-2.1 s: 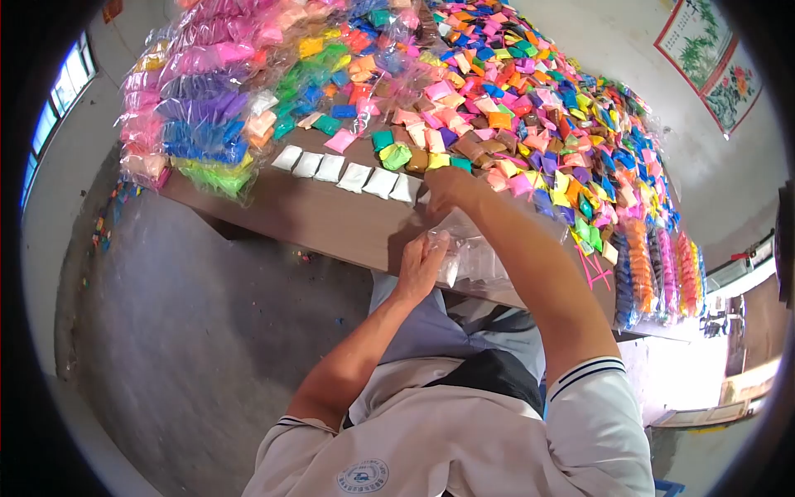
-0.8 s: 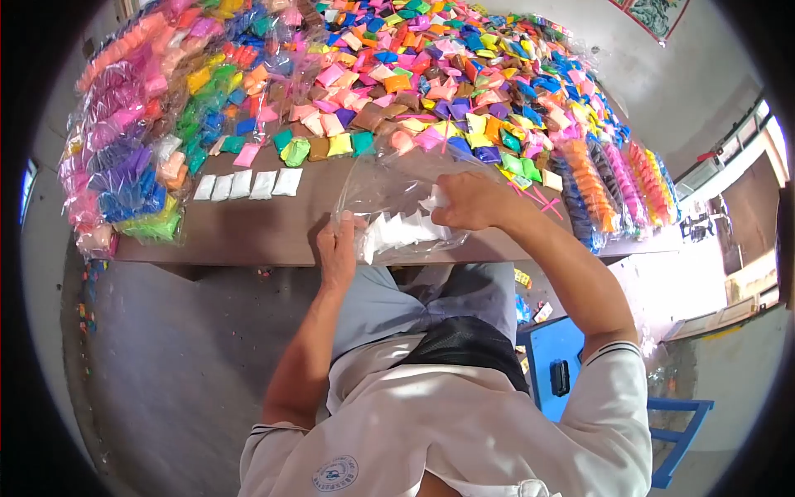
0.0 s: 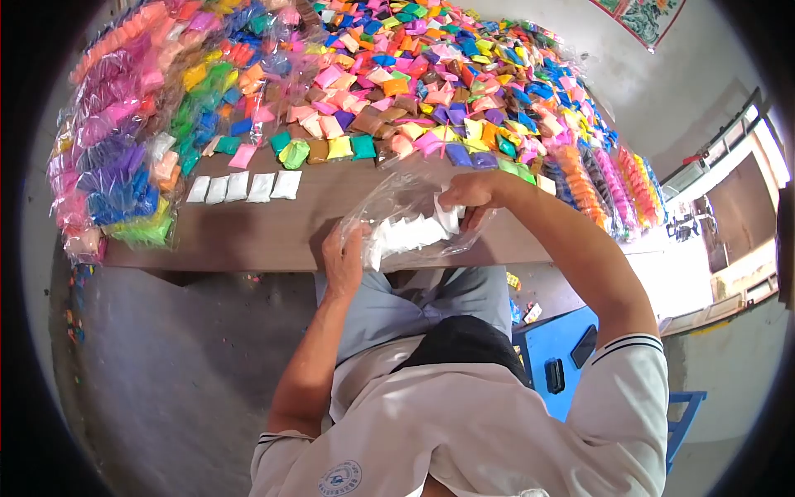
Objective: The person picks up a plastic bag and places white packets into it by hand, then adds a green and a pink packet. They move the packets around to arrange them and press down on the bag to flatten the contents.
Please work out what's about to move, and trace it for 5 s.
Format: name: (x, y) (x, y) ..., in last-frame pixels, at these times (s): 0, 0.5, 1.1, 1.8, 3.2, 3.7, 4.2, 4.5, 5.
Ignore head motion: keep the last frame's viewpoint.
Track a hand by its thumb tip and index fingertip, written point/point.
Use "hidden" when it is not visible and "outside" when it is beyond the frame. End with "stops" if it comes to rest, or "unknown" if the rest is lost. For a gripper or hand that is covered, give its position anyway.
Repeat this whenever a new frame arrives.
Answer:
clear plastic bag of white packets: (410, 224) (417, 225) (409, 223) (404, 220) (369, 257) (385, 251) (410, 221) stops
white packet: (447, 214) (439, 213) (438, 234) hidden hidden hidden hidden hidden hidden
white packet: (286, 185) (286, 185) (286, 185) (286, 185) (254, 192) (240, 184) (463, 195) (453, 199) (444, 199)
white packet: (261, 188) (261, 188) (261, 188) (261, 188) (261, 188) (249, 184) (461, 197) (451, 198) hidden
right hand: (439, 205)/(439, 208) (429, 213)/(431, 216) (457, 240)/(452, 228) (410, 253)/(425, 262) (254, 188)/(249, 166) (247, 202)/(242, 181) (462, 219)/(446, 191) (448, 213)/(455, 186) (438, 213)/(466, 213)

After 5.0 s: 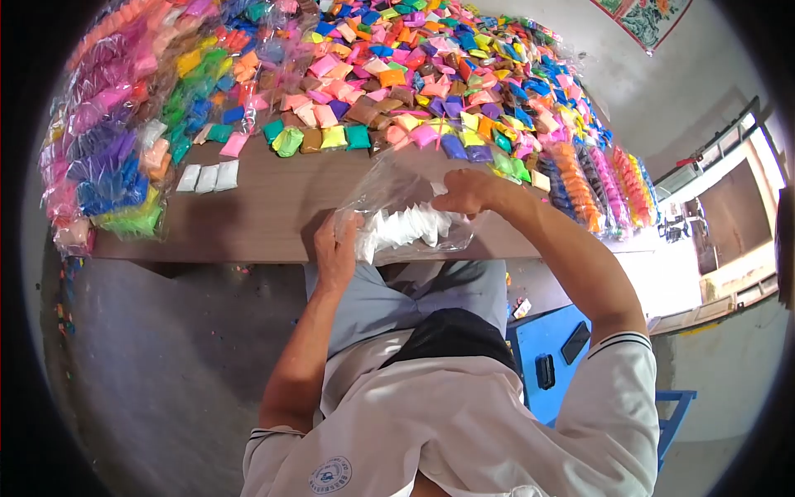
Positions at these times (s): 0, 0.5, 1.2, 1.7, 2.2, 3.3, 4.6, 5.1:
clear plastic bag of white packets: (402, 214) (410, 212) (411, 214) (408, 216) (407, 221) (438, 212) (434, 205) (419, 214)
white packet: (227, 175) (227, 175) (227, 175) (227, 175) (227, 175) (237, 179) (303, 262) (471, 200)
white packet: (207, 179) (207, 179) (207, 179) (207, 179) (207, 179) (207, 179) (317, 258) (471, 201)
left hand: (351, 215)/(358, 222) (349, 215)/(358, 222) (351, 216)/(360, 221) (348, 216)/(361, 224) (351, 218)/(360, 221) (365, 239)/(367, 227) (354, 220)/(360, 224) (352, 218)/(360, 223)
right hand: (434, 205)/(462, 206) (463, 217)/(465, 208) (448, 216)/(472, 218) (444, 215)/(456, 207) (460, 206)/(449, 204) (229, 190)/(223, 169) (345, 276)/(330, 223) (477, 215)/(486, 184)

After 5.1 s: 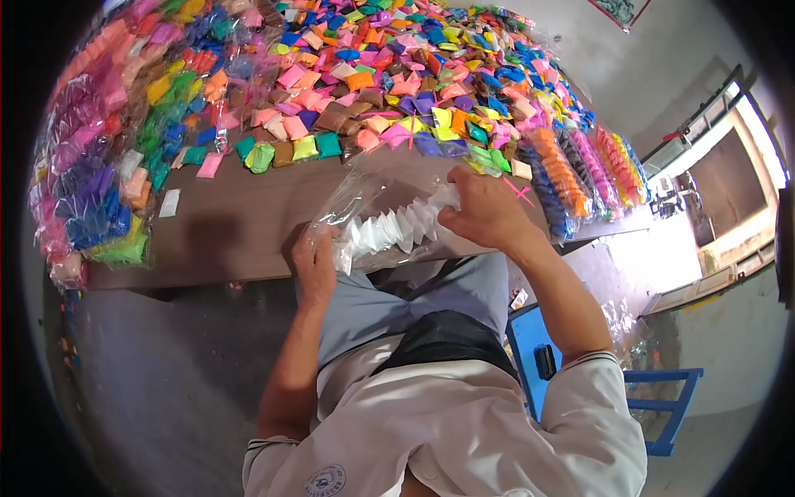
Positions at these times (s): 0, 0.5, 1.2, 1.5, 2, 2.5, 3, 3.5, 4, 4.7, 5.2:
clear plastic bag of white packets: (391, 217) (383, 225) (386, 226) (388, 226) (389, 222) (373, 236) (396, 224) (387, 221) (405, 215) (395, 220) (383, 226)
white packet: (169, 203) (169, 203) (169, 203) (169, 203) (169, 203) (169, 203) (168, 204) (170, 222) (239, 216) (422, 210) (400, 214)
right hand: (448, 213)/(456, 180) (442, 203)/(447, 185) (449, 201)/(446, 196) (450, 199)/(446, 199) (458, 199)/(452, 200) (193, 218)/(197, 214) (178, 234)/(162, 206) (175, 240)/(166, 213) (189, 306)/(181, 287) (433, 213)/(439, 198) (403, 213)/(418, 202)

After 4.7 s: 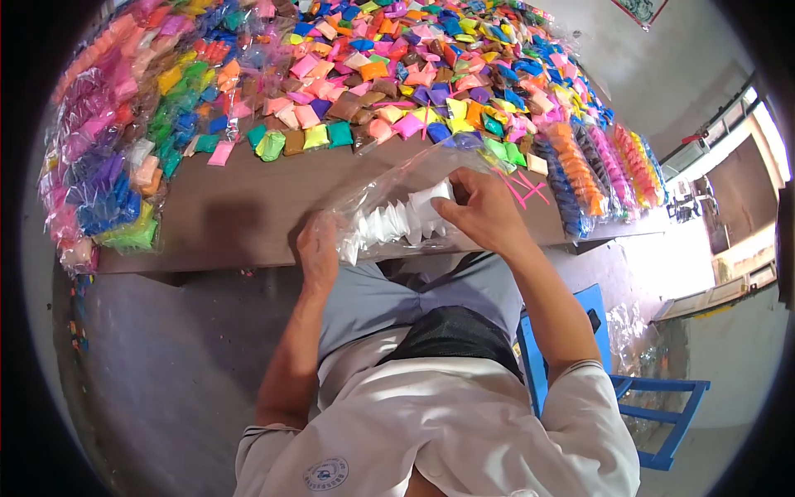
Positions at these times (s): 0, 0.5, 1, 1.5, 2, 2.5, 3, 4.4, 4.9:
clear plastic bag of white packets: (404, 211) (391, 217) (386, 217) (378, 212) (368, 215) (365, 217) (353, 222) (371, 231) (376, 228)
white packet: (431, 201) (409, 205) (408, 208) (399, 216) hidden hidden hidden hidden hidden
left hand: (329, 219)/(338, 222) (326, 219)/(338, 223) (327, 220)/(339, 223) (309, 208)/(322, 216) stops
right hand: (441, 205)/(449, 190) (411, 204)/(427, 193) (409, 204)/(425, 195) (403, 209)/(416, 201) (385, 222)/(399, 213) (386, 220)/(397, 216) (356, 236)/(344, 209) (385, 261)/(363, 214) (408, 261)/(381, 219)

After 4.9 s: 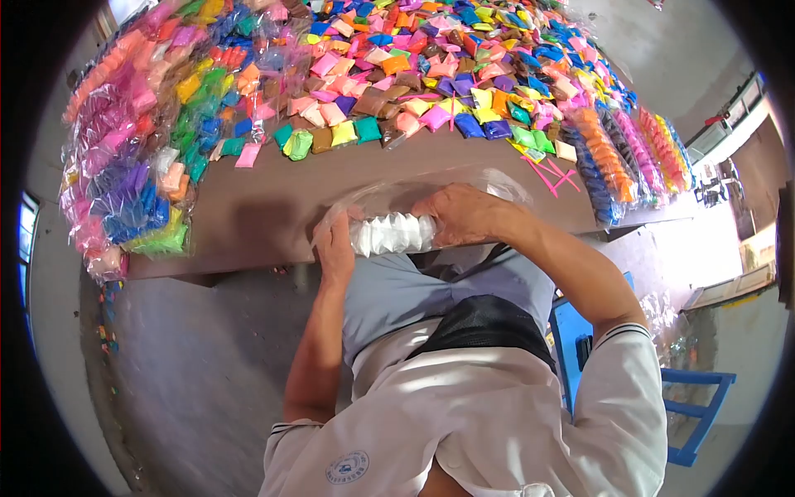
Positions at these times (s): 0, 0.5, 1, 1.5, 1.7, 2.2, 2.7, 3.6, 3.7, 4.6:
clear plastic bag of white packets: (410, 221) (415, 221) (420, 224) (415, 221) (428, 218) (421, 217) (420, 220) (427, 218) (428, 218) (419, 217)
right hand: (443, 253)/(415, 212) (477, 237)/(459, 192) (479, 247)/(458, 205) (481, 223)/(466, 187) (497, 235)/(474, 187) (487, 231)/(470, 184) (483, 229)/(469, 185) (526, 233)/(500, 182) (525, 238)/(502, 187) (479, 238)/(460, 196)

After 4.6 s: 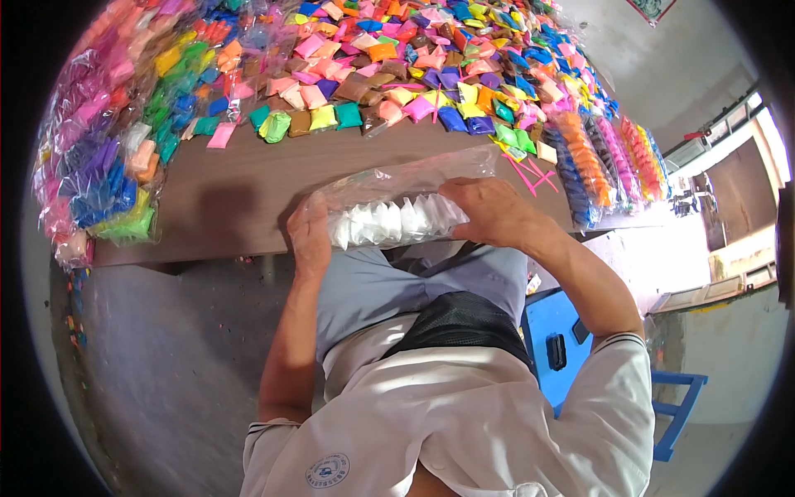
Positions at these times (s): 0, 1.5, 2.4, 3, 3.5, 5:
clear plastic bag of white packets: (400, 209) (390, 215) (403, 190) (419, 185) (410, 193) (430, 196)
left hand: (319, 197)/(330, 198) (319, 197)/(331, 197) (329, 149)/(333, 169) (347, 136)/(350, 153) (348, 134)/(349, 154) (364, 166)/(358, 167)
right hand: (461, 234)/(444, 190) (412, 251)/(384, 200) (438, 194)/(444, 182) (439, 180)/(426, 164) (387, 182)/(379, 173) (462, 170)/(454, 160)

